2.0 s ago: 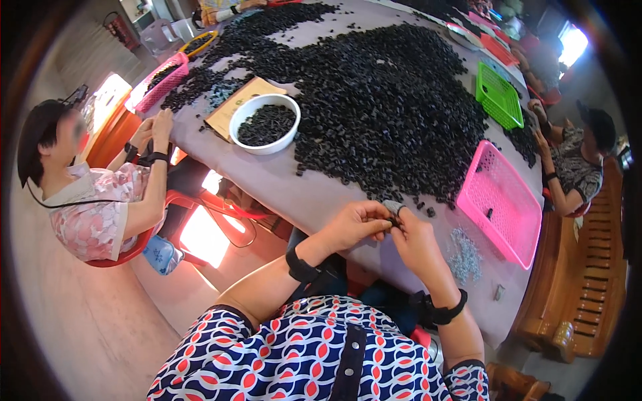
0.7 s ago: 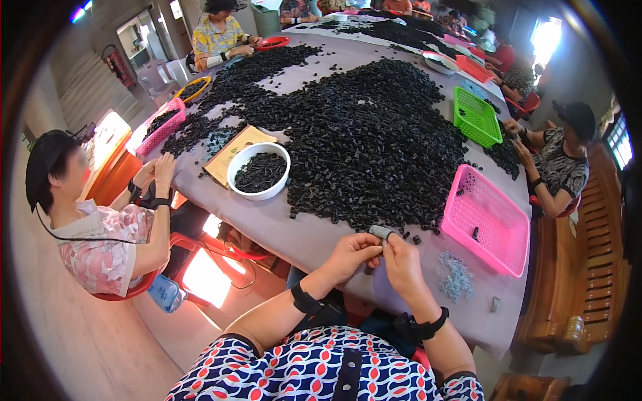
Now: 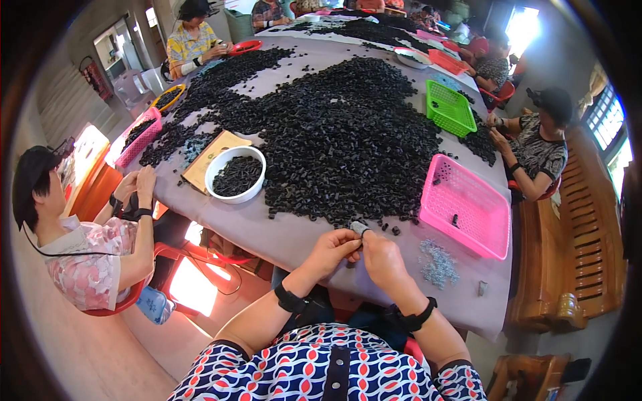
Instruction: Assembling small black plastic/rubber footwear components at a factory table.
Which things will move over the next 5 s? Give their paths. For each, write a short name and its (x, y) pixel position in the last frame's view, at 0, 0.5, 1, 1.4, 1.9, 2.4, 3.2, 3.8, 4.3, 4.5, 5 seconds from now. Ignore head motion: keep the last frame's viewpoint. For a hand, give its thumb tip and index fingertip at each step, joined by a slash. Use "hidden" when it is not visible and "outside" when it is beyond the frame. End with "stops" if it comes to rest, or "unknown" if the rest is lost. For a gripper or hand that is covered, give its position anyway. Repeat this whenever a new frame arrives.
small black plastic cord stopper: hidden hidden hidden hidden hidden hidden (467, 210) (443, 209) stops
small black plastic cord stopper: hidden hidden hidden hidden hidden hidden hidden (368, 234) (363, 240) (363, 242) (358, 242)
right hand: (367, 244)/(367, 243) (356, 249)/(364, 239) (360, 248)/(365, 239) (362, 248)/(366, 241) (358, 244)/(365, 237) (364, 250)/(368, 243) (460, 212)/(466, 207) (454, 222)/(462, 215) (419, 261)/(424, 257) (418, 259)/(419, 254) (421, 259)/(422, 251)

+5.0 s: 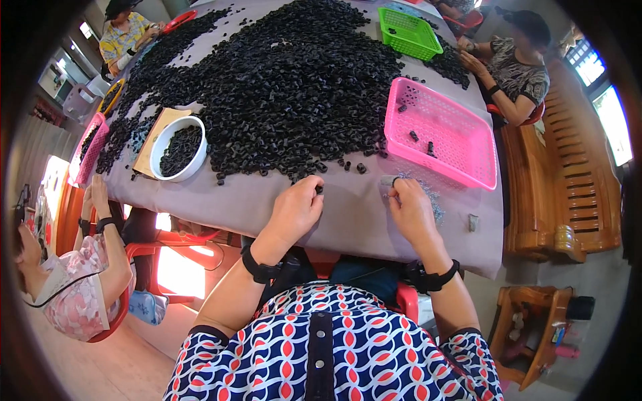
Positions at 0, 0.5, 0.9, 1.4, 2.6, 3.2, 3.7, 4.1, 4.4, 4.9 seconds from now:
small black plastic cord stopper: (319, 189) (315, 187) (313, 189) (315, 190) (338, 219) (325, 197) (323, 196) (324, 193) (331, 189) (330, 191)
left hand: (319, 197)/(320, 185) (316, 194)/(317, 183) (311, 192)/(311, 182) (298, 189)/(302, 178) (334, 225)/(339, 213) (324, 204)/(327, 201) (322, 204)/(326, 198) (325, 198)/(329, 193) stops
right hand: (397, 197)/(397, 187) (398, 189)/(397, 176) (391, 204)/(394, 196) (393, 202)/(393, 194) (350, 219)/(354, 209) (351, 166)/(355, 160) (346, 159)/(343, 146) (340, 174)/(333, 160) (337, 182)/(333, 164) (330, 181)/(327, 164)

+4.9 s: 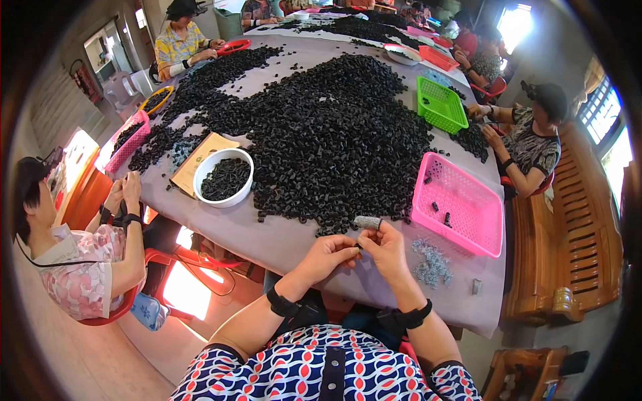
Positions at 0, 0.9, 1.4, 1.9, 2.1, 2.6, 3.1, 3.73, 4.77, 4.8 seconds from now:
left hand: (356, 250)/(361, 249) (348, 238)/(352, 241) (361, 249)/(363, 259) (360, 248)/(360, 261) (358, 250)/(356, 262) (358, 250)/(355, 263) (355, 250)/(353, 262) (360, 242)/(358, 255) stops
right hand: (361, 238)/(360, 223) (352, 251)/(358, 236) (354, 259)/(365, 251) (355, 259)/(367, 254) (351, 260)/(364, 255) (353, 261)/(365, 255) (354, 261)/(366, 255) (355, 254)/(367, 249) stops

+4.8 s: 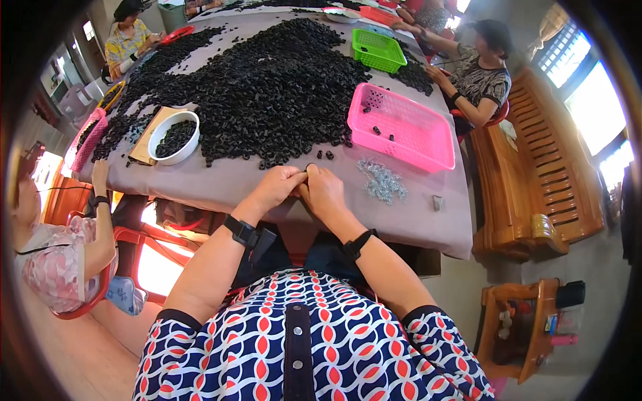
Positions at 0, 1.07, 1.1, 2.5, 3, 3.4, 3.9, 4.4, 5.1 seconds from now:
small black plastic cord stopper: hidden hidden hidden (303, 176) (302, 179) (300, 180) (302, 182) (317, 172) hidden
left hand: (307, 173)/(306, 185) (307, 173)/(307, 179) (307, 172)/(307, 179) (306, 182)/(311, 187) (305, 188)/(311, 191) (302, 187)/(309, 185) (307, 190)/(311, 185) (320, 177)/(326, 179) (326, 175)/(332, 178)
right hand: (302, 185)/(310, 177) (302, 182)/(313, 177) (301, 182)/(312, 177) (305, 191)/(313, 186) (313, 182)/(307, 171) (311, 182)/(306, 165) (315, 181)/(312, 170) (327, 173)/(323, 162) (326, 184)/(333, 172)

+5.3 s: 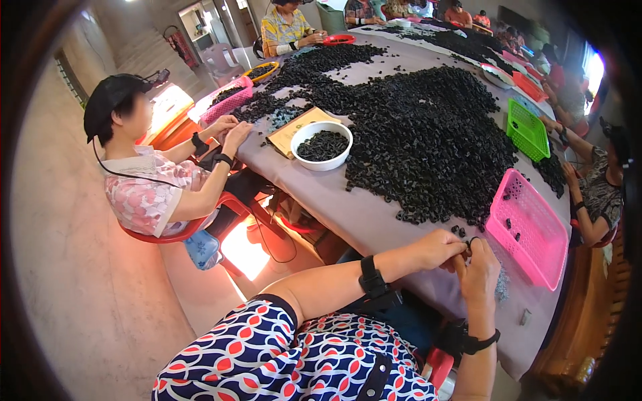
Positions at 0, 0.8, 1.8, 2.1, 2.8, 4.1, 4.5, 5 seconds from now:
small black plastic cord stopper: hidden hidden (523, 242) (541, 255) (528, 234) stops
small black plastic cord stopper: hidden hidden hidden (418, 224) (418, 227) (422, 247) (425, 246) (427, 252)
left hand: (464, 247)/(465, 259) (471, 250)/(467, 264) (421, 225)/(427, 214) (419, 232)/(423, 221) (418, 232)/(423, 223) (422, 249)/(428, 242) (420, 239)/(425, 238) (423, 251)/(428, 250)
right hand: (457, 254)/(469, 251) (462, 256)/(474, 258) (516, 239)/(523, 250) (534, 248)/(539, 252) (470, 265)/(475, 260) (441, 259)/(439, 250) (434, 250)/(436, 240) (437, 255)/(441, 256)

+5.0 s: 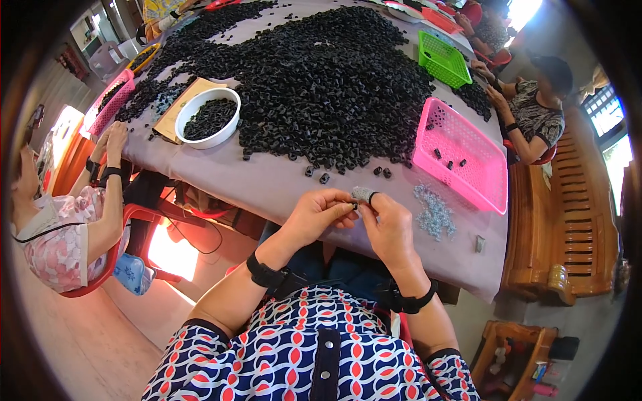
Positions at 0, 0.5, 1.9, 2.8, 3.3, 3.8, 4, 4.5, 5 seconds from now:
small black plastic cord stopper: (354, 206) (347, 212) (343, 198) hidden hidden hidden hidden hidden hidden
left hand: (349, 205)/(354, 203) (347, 211)/(349, 211) (340, 202)/(344, 200) (352, 191)/(357, 196) (357, 195)/(359, 208) (354, 196)/(355, 205) (360, 195)/(362, 204) stops
right hand: (366, 207)/(370, 207) (353, 219)/(352, 213) (351, 199)/(354, 196) (353, 204)/(362, 197) (354, 207)/(363, 201) stops

